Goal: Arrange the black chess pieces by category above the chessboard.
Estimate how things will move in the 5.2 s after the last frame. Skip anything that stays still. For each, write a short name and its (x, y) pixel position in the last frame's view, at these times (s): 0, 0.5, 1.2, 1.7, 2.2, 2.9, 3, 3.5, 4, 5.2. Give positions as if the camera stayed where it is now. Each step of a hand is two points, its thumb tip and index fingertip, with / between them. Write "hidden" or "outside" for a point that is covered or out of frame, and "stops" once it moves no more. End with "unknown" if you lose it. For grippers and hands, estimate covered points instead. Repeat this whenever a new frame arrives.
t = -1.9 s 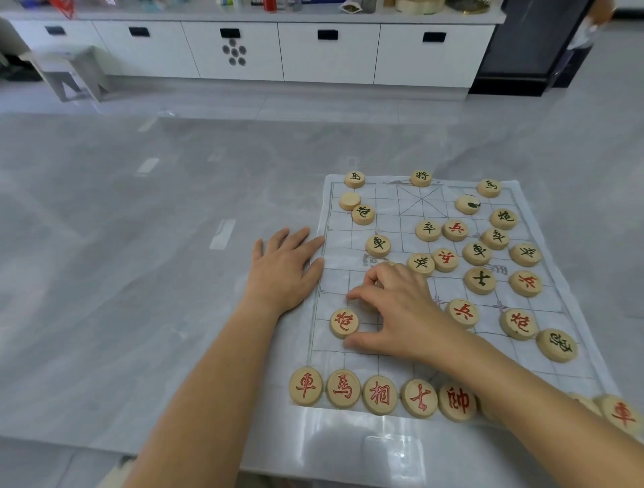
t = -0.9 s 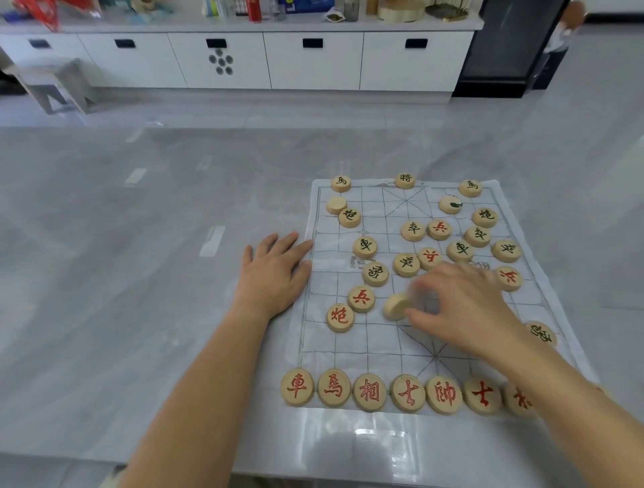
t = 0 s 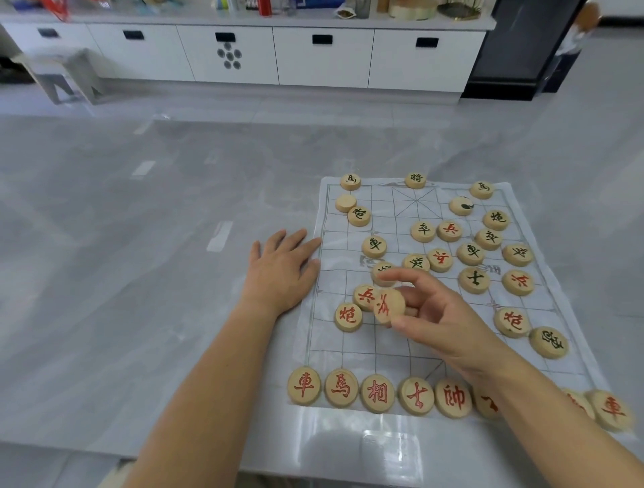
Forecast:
red soldier chess piece: (388, 306) (388, 297) (388, 289) (358, 284) (317, 291) stops
black elephant chess piece: (548, 342) (548, 342) (548, 342) (548, 342) (548, 342) (548, 342) (548, 342) (548, 342) (549, 339) (560, 302)
black advisor chess piece: (473, 279) (473, 279) (473, 279) (473, 279) (473, 279) (473, 279) (473, 279) (473, 279) (471, 276) (404, 224)
left hand: (315, 256)/(317, 233) (315, 256)/(318, 234) (315, 256)/(317, 233) (309, 249)/(307, 216) (306, 251)/(311, 235) (302, 247)/(294, 226) (302, 246)/(294, 227) (514, 298)/(513, 280) (482, 287)/(479, 260) (532, 329)/(509, 289)
right hand: (389, 325)/(375, 282) (393, 310)/(375, 281) (396, 279)/(373, 268) (345, 303)/(349, 270) (306, 302)/(312, 268) (514, 268)/(513, 254) (531, 287)/(533, 279) (533, 356)/(530, 300) (540, 342)/(532, 313) (552, 303)/(550, 281)

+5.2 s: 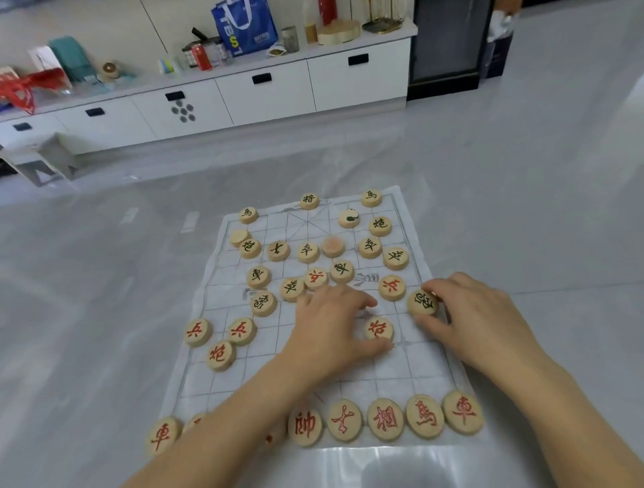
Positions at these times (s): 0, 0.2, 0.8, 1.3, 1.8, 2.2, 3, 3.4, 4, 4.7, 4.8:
black elephant chess piece: (423, 303) (424, 303) (422, 296) (434, 289) (440, 288) (441, 287) (419, 266) stops
red cannon chess piece: (378, 330) (374, 330) (379, 321) (346, 300) (391, 315) (405, 338) stops
red soldier chess piece: (391, 287) (391, 287) (391, 287) (391, 287) (391, 287) (391, 287) (389, 288) (363, 310) stops
red soldier chess piece: (333, 246) (333, 246) (333, 246) (333, 246) (333, 246) (333, 246) (333, 246) (333, 246) (334, 244) (362, 239) (400, 261)
left hand: (394, 337)/(378, 298) (389, 336)/(378, 309) (400, 328)/(374, 305) (365, 305)/(341, 287) (415, 325)/(383, 302) (433, 352)/(397, 314) (398, 291)/(386, 270) (379, 314)/(356, 295) (325, 247)/(327, 230) (372, 238)/(358, 234) (410, 260)/(396, 252)
right hand: (411, 306)/(416, 282) (414, 306)/(420, 283) (414, 296)/(419, 276) (429, 289)/(432, 274) (435, 289)/(438, 276) (435, 290)/(438, 274) (417, 262)/(425, 234) (420, 252)/(425, 235) (429, 260)/(434, 242) (453, 267)/(457, 244) (457, 262)/(462, 240)

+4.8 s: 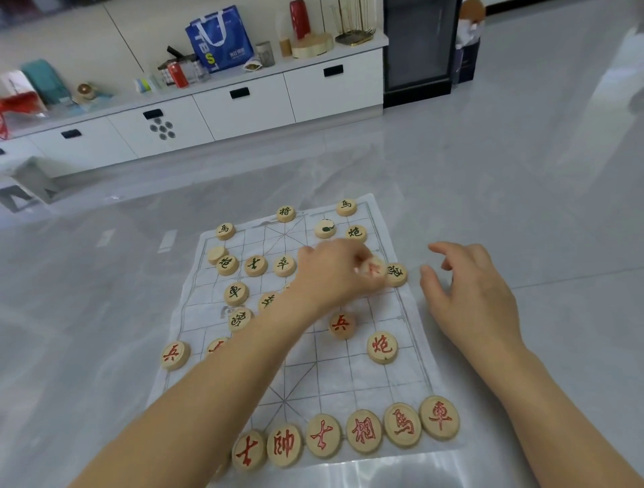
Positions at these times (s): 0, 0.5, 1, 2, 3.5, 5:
red soldier chess piece: (372, 269) (404, 311) stops
black soldier chess piece: (216, 254) (216, 254) (216, 254) (216, 254) (200, 232) (259, 243)
black chariot chess piece: (235, 293) (235, 293) (235, 293) (235, 293) (235, 293) (223, 286)
left hand: (383, 267)/(369, 260) (422, 320)/(399, 293) (192, 266)/(197, 271) (178, 300)/(182, 272) (178, 301)/(189, 281) (179, 303)/(189, 282)
right hand: (426, 266)/(431, 244) (426, 266)/(431, 245) (409, 277)/(412, 261) (233, 228)/(233, 220) (193, 242)/(195, 227) (221, 296)/(219, 274)

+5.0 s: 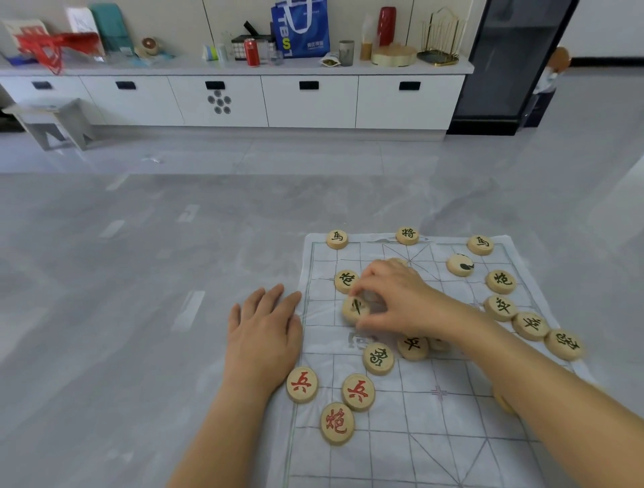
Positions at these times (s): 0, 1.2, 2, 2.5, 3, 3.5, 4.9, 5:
black chariot chess piece: (355, 309) (314, 239) stops
left hand: (294, 314)/(297, 289) (294, 311)/(297, 286) (293, 313)/(293, 287) (297, 311)/(288, 286) stops
right hand: (352, 320)/(344, 291) (310, 241)/(319, 231) (439, 300)/(441, 272) (431, 284)/(411, 262) (458, 323)/(429, 324) (497, 368)/(462, 319) (461, 290)/(458, 251) (463, 290)/(460, 253)

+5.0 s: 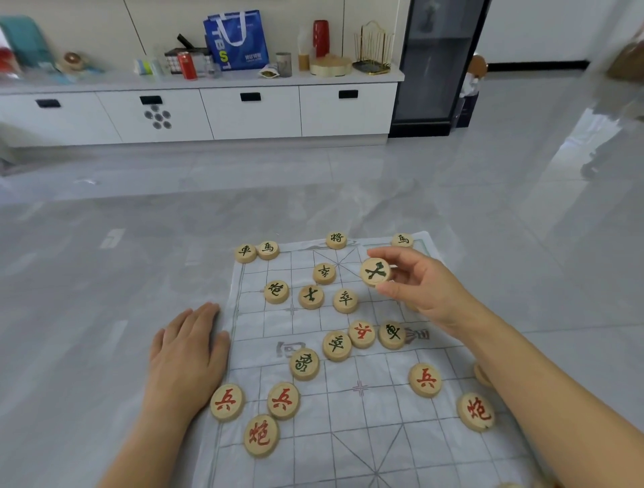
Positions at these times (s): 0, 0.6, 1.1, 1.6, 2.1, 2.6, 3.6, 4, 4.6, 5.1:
black advisor chess piece: (375, 271) (376, 271) (349, 251) (313, 244) stops
black elephant chess piece: (304, 363) (304, 363) (304, 363) (304, 363) (304, 363) (304, 363) (304, 363) (304, 363) (300, 355) (292, 243)
right hand: (376, 289)/(369, 254) (364, 272)/(377, 264) (344, 256)/(351, 237) (305, 243)/(323, 236) (321, 250)/(332, 234) (406, 313)/(404, 300) (349, 350)/(343, 313) (322, 363)/(318, 322) (289, 369)/(293, 333) (289, 246)/(290, 228)

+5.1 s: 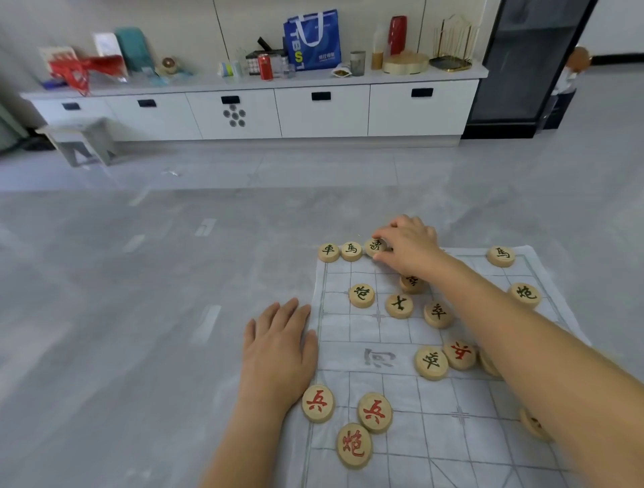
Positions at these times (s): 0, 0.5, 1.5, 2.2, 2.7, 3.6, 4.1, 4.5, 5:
right hand: (372, 249)/(372, 231) (414, 245)/(421, 216) (438, 251)/(449, 227) (404, 257)/(413, 231) (391, 258)/(398, 234) (465, 261)/(477, 229) (530, 301)/(525, 277) (514, 299)/(514, 275) (514, 300)/(519, 275)

